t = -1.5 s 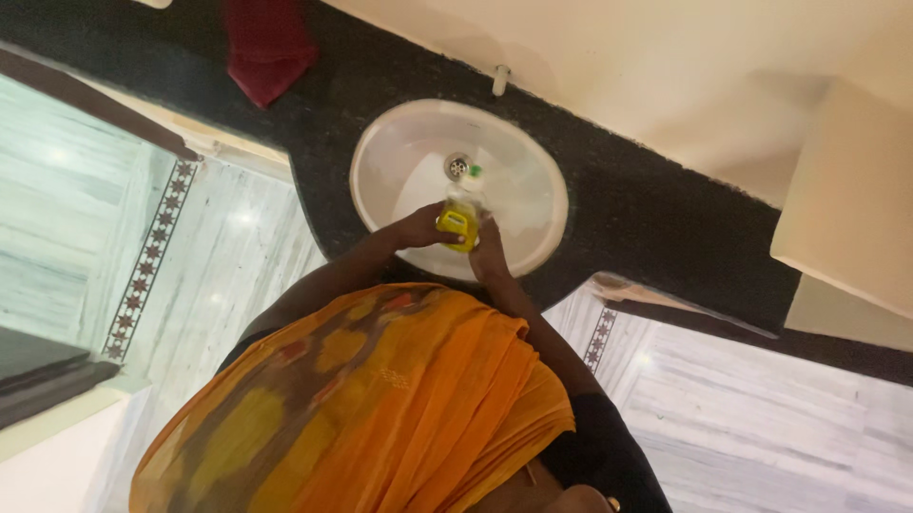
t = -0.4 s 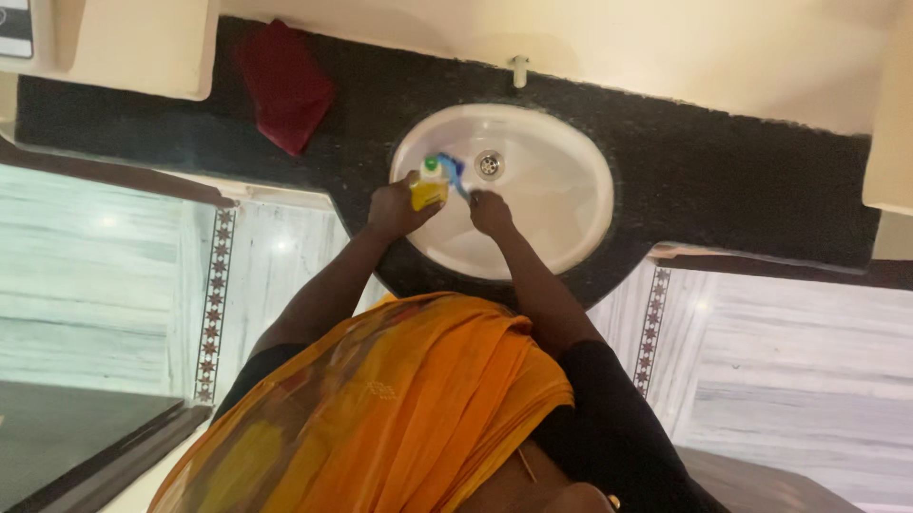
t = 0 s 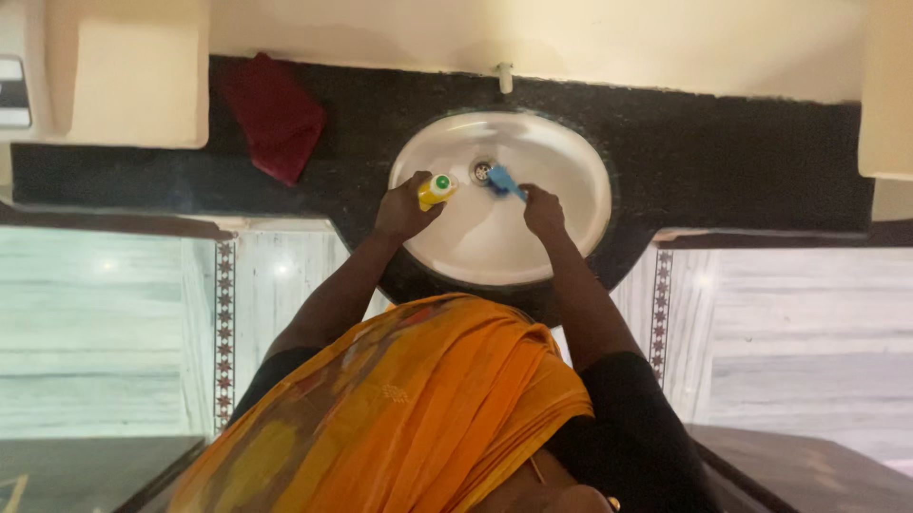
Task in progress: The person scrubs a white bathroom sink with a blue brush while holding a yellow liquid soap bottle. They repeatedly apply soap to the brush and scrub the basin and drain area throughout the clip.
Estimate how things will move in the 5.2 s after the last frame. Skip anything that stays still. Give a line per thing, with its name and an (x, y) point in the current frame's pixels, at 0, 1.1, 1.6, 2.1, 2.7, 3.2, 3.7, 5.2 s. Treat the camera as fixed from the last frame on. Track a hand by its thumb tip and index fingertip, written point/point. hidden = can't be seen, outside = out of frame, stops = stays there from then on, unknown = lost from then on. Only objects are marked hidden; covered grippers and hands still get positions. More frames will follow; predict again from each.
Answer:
blue scrub brush: (504, 181) (496, 238) (524, 181) (481, 241) (489, 233) (532, 201) (538, 189) (495, 206)
right hand: (529, 197)/(521, 188) (521, 252)/(509, 236) (548, 204)/(536, 187) (513, 262)/(496, 248) (514, 264)/(496, 244) (547, 229)/(531, 211) (558, 217)/(543, 197) (524, 225)/(502, 212)

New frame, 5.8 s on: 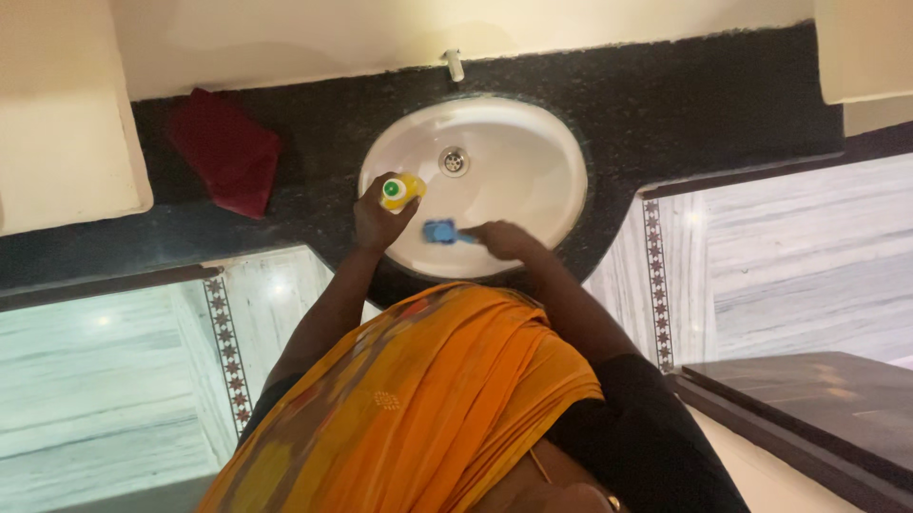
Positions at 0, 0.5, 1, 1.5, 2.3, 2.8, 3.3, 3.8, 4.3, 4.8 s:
blue scrub brush: (444, 232) (519, 192) (483, 204) (437, 209) (491, 228) (516, 195) (450, 173) (509, 158) (446, 230) (442, 211)
right hand: (491, 240)/(464, 230) (541, 202)/(539, 205) (520, 214)/(503, 206) (472, 222)/(458, 214) (530, 232)/(510, 228) (545, 202)/(533, 197) (480, 199)/(466, 188) (533, 178)/(525, 169) (490, 239)/(466, 230) (481, 232)/(463, 218)

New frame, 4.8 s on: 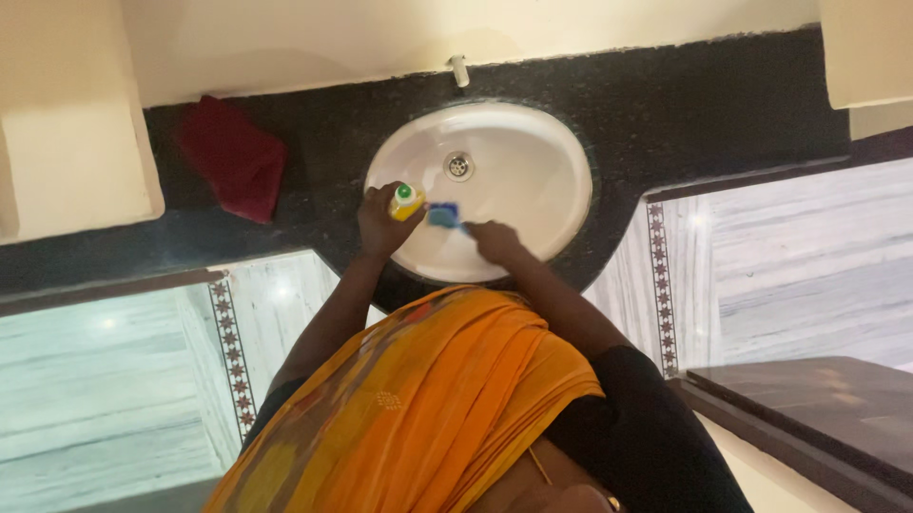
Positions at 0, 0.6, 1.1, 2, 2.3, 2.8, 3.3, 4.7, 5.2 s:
blue scrub brush: (445, 217) (488, 209) (525, 162) (523, 198) (455, 241) (510, 220) (526, 174) (440, 207) (432, 166)
left hand: (424, 208)/(405, 188) (421, 229)/(412, 199) (420, 227)/(412, 200) (421, 226)/(411, 199) (420, 224)/(411, 200) (416, 218)/(403, 190) (409, 205)/(388, 181) stops
right hand: (484, 237)/(466, 224) (505, 233)/(503, 211) (539, 186)/(539, 177) (543, 211)/(539, 197) (484, 254)/(476, 241) (528, 232)/(522, 217) (544, 196)/(536, 178) (481, 211)/(457, 199) (463, 179)/(445, 165)

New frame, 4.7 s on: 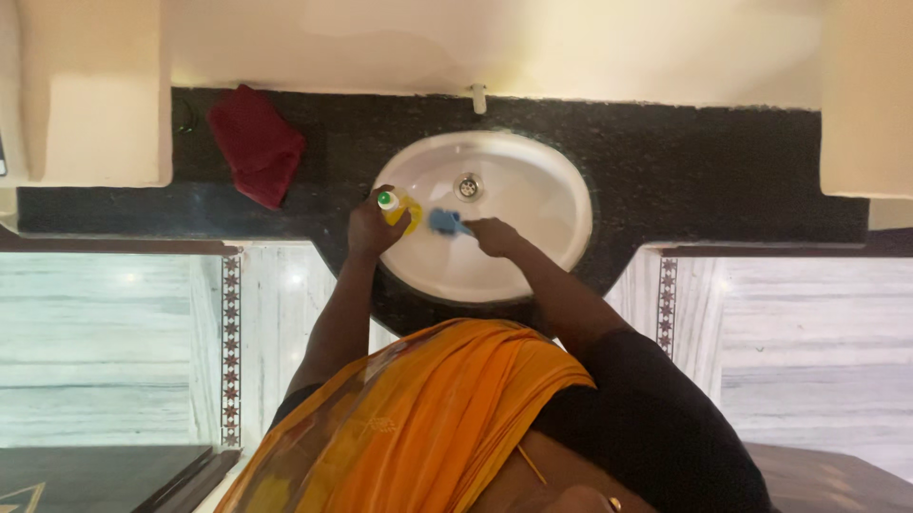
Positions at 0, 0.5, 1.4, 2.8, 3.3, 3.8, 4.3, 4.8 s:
blue scrub brush: (447, 222) (446, 181) (442, 219) (446, 262) (481, 256) (458, 241) (496, 174) (461, 261)
right hand: (485, 232)/(465, 217) (473, 199)/(459, 183) (481, 241)/(461, 223) (487, 279)/(464, 261) (516, 275)/(495, 258) (497, 250)/(480, 245) (516, 200)/(511, 188) (498, 284)/(485, 271)

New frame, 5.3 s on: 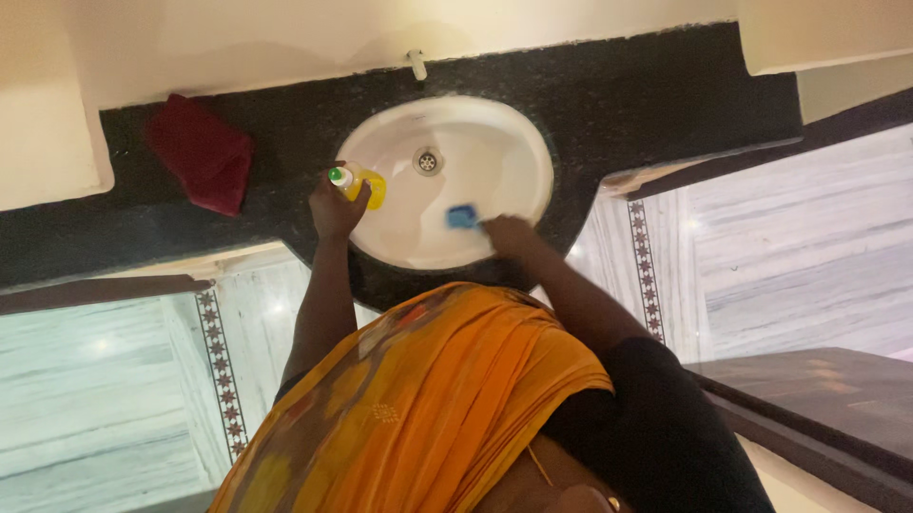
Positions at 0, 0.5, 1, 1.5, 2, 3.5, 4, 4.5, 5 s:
blue scrub brush: (464, 218) (507, 171) (472, 190) (416, 221) (439, 194) (432, 238) (465, 147) (396, 230) (458, 199)
right hand: (492, 239)/(480, 227) (531, 197)/(526, 187) (495, 199)/(487, 196) (451, 227)/(434, 224) (466, 205)/(451, 198) (469, 238)/(453, 233) (485, 158)/(475, 150) (434, 226)/(415, 222) (485, 211)/(471, 206)

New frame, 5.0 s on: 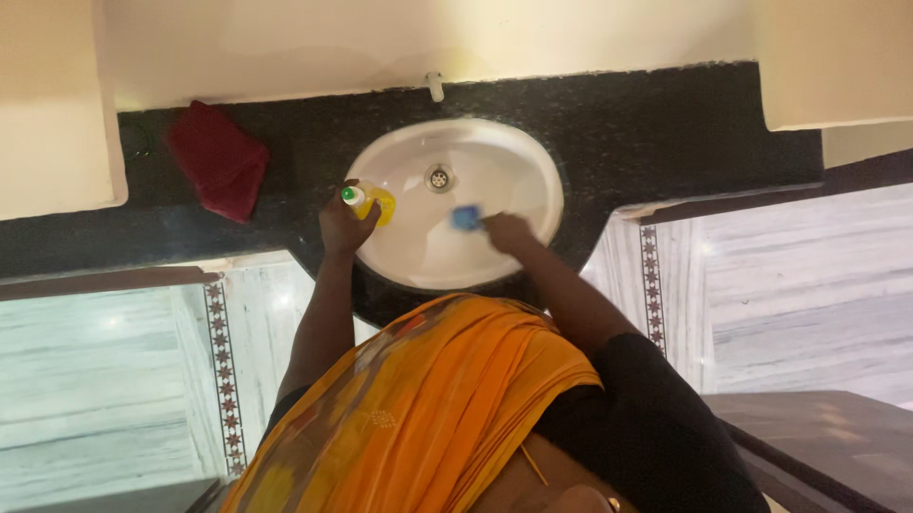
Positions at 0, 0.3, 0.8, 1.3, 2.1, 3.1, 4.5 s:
yellow liquid soap bottle: (369, 202) (369, 204) (370, 201) (374, 207) (462, 255) (504, 238) (495, 244)
blue scrub brush: (468, 218) (473, 213) (421, 234) (451, 206) (441, 218) (429, 246) (444, 172)
left hand: (378, 202)/(357, 181) (379, 205)/(359, 184) (379, 203)/(358, 181) (386, 212)/(367, 185) (454, 227)/(469, 230) (410, 261)/(415, 246) (427, 186)/(427, 186)
right hand: (493, 232)/(480, 225) (494, 223)/(491, 222) (462, 244)/(441, 233) (472, 220)/(468, 193) (457, 276)/(462, 226) (490, 244)/(514, 232) (480, 251)/(497, 236)

